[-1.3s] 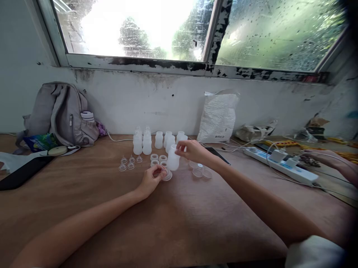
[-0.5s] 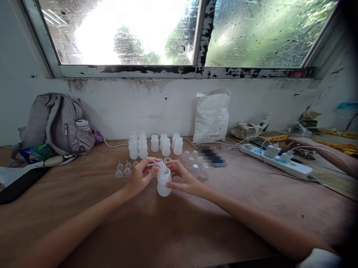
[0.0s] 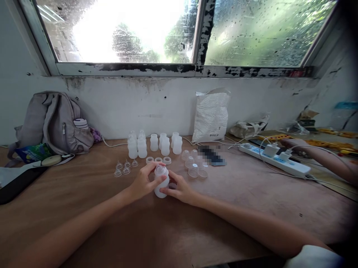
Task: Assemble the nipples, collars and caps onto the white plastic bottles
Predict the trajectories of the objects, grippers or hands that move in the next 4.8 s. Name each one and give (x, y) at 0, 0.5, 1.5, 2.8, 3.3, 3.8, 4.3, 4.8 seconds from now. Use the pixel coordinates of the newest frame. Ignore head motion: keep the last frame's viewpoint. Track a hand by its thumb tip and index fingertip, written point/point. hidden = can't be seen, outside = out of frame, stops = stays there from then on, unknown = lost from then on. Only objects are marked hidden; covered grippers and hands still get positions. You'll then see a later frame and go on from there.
white plastic bottle: (162, 186) (161, 186) (163, 186) (151, 169) stops
collar with clear nipple: (161, 171) (161, 172) (163, 172) (162, 165) stops
left hand: (165, 176)/(166, 166) (167, 177)/(168, 168) (168, 185)/(164, 169) (147, 163)/(147, 166) stops
right hand: (162, 191)/(160, 175) (161, 192)/(160, 179) (177, 192)/(167, 176) (163, 170)/(158, 161) (163, 171)/(158, 161) (162, 171)/(158, 160) (163, 170)/(158, 160) (163, 165)/(161, 164)

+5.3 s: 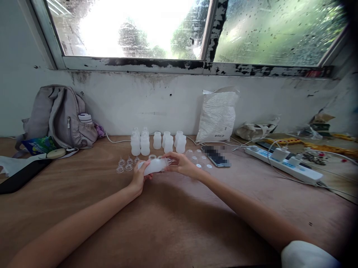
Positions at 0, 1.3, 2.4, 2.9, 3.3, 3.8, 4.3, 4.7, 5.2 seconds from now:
white plastic bottle: (153, 167) (153, 167) (154, 168) (162, 168) (167, 193) (157, 178) (154, 177) (159, 191) (159, 182)
collar with clear nipple: (165, 163) (165, 164) (166, 165) (170, 158) (168, 166) (156, 159) (152, 159) (159, 169) (160, 165)
left hand: (150, 161)/(149, 163) (150, 160)/(149, 164) (152, 161)/(151, 163) (166, 178)/(163, 169) (164, 198)/(178, 192) (167, 180)/(165, 180) (163, 180)/(161, 177) (168, 194)/(167, 190) (169, 183)/(167, 180)
right hand: (166, 170)/(162, 159) (165, 171)/(162, 159) (165, 166)/(164, 165) (172, 155)/(169, 159) (166, 163)/(155, 163) (149, 163)/(149, 158) (144, 160)/(145, 159) (149, 174)/(150, 171) (164, 170)/(163, 166)

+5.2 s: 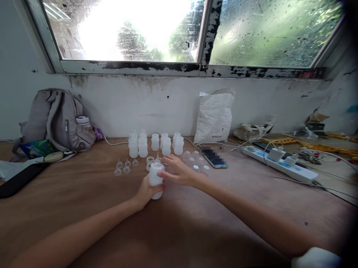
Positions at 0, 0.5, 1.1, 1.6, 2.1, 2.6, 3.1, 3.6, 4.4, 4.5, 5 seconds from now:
white plastic bottle: (156, 183) (157, 183) (159, 180) (158, 180) (158, 180) (158, 179) (157, 181) (158, 189) (155, 179) (156, 181) (158, 197)
collar with clear nipple: (157, 166) (158, 169) (160, 169) (160, 167) (159, 167) (159, 166) (159, 177) (161, 171) (170, 176) (171, 178) (178, 193)
clear dome cap: (195, 170) (190, 174) (168, 154) (158, 164) (158, 164) (159, 164) (159, 178) (161, 167) (176, 175) (176, 178) (183, 192)
left hand: (166, 184)/(164, 181) (168, 186)/(163, 181) (168, 187)/(164, 178) (168, 187)/(164, 173) (167, 186)/(164, 174) (167, 187)/(164, 176) (166, 185)/(162, 175) (167, 193)/(166, 181) (155, 172)/(153, 170) (155, 174)/(154, 174) (151, 191)/(149, 196)
right hand: (160, 171)/(160, 167) (190, 177)/(187, 169) (169, 160)/(169, 143) (158, 172)/(155, 157) (158, 171)/(153, 157) (158, 174)/(157, 156) (158, 189)/(154, 170) (159, 177)/(156, 162) (173, 165)/(171, 170) (170, 160)/(167, 173) (174, 168)/(162, 182)

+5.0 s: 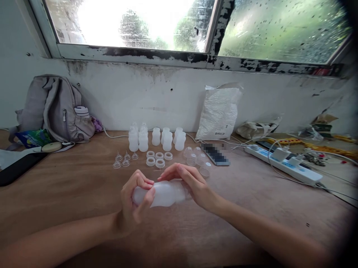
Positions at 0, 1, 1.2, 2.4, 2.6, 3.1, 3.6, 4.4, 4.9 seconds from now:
white plastic bottle: (158, 195) (153, 175) (154, 177) (154, 141) (153, 143) (149, 141) (149, 141) (149, 141) (156, 142)
collar with clear nipple: (180, 191) (168, 174) (169, 177) (156, 130) stops
clear dome cap: (186, 191) (175, 174) (176, 177) (157, 126) (156, 128) stops
white plastic bottle: (156, 136) (156, 136) (156, 136) (156, 136) (156, 136) (156, 136) (152, 136) (151, 154) (153, 165)
left hand: (151, 188)/(149, 193) (150, 164)/(147, 168) (148, 166)/(145, 170) (150, 163)/(150, 161) (150, 164)/(151, 162) (150, 164)/(151, 163) (150, 165)/(152, 164) (154, 169)/(147, 153) (159, 173)/(159, 164)
right hand: (177, 165)/(163, 179) (171, 170)/(169, 170) (172, 173)/(170, 176) (153, 128)/(157, 123) (152, 132)/(156, 127) (157, 121)/(159, 121) (156, 129)/(159, 127) (157, 139)/(159, 141) (155, 138)/(157, 127)

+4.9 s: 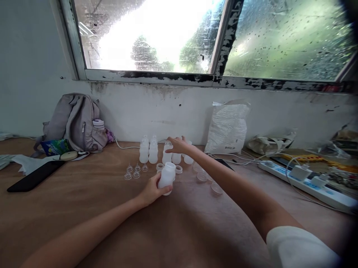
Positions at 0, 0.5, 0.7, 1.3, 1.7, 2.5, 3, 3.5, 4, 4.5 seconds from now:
white plastic bottle: (167, 155) (163, 150) stops
collar with clear nipple: (168, 145) (163, 140) stops
clear dome cap: (168, 142) (163, 137) stops
white plastic bottle: (167, 178) (169, 187) (170, 187) (171, 186) (165, 175) (172, 191) (171, 191) (150, 167) stops
clear silicone nipple: (136, 174) (136, 174) (136, 174) (136, 174) (136, 174) (136, 174) (136, 174) (137, 174) (137, 173) (166, 188)
left hand: (172, 187)/(171, 177) (174, 199)/(175, 186) (174, 201)/(176, 184) (174, 201)/(174, 179) (171, 187)/(168, 172) (174, 212)/(173, 186) (173, 206)/(173, 183) (153, 179)/(147, 162) (141, 169)/(139, 169) (167, 185)/(166, 184)
right hand: (166, 150)/(167, 140) (161, 144)/(164, 137) (161, 144)/(164, 136) (161, 144)/(166, 135) (163, 146)/(163, 147) (176, 183)/(173, 180) (178, 182)/(178, 181) (178, 183)/(181, 176) (178, 184)/(178, 172) (180, 186)/(179, 172)

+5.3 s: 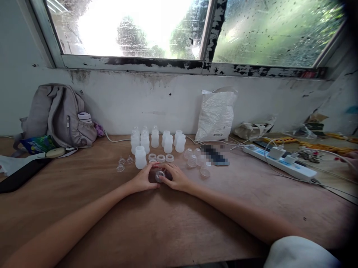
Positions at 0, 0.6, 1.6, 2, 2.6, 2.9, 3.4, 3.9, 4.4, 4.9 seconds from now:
white collar ring: (161, 176) (159, 175) (158, 178) (158, 178) (156, 172) (156, 172) (161, 173) (161, 177) (166, 167) (165, 166)
clear silicone nipple: (158, 176) (158, 175) (159, 178) (160, 177) (157, 170) (157, 170) (161, 174) (160, 180) (166, 167) (165, 164)
left hand: (160, 187)/(161, 163) (162, 180)/(161, 171) (163, 185)/(159, 178) (163, 185)/(158, 178) (156, 167)/(160, 171) (154, 165)/(159, 176) (160, 177)/(159, 173) (158, 179)/(159, 177) (152, 160)/(151, 149) (145, 155)/(142, 149)
right hand: (161, 178)/(158, 169) (162, 170)/(161, 172) (163, 173)/(171, 181) (164, 173)/(172, 181) (164, 173)/(164, 169) (163, 175)/(160, 168) (166, 175)/(162, 170) (164, 180)/(161, 176) (167, 163)/(169, 164) (166, 165)/(170, 164)

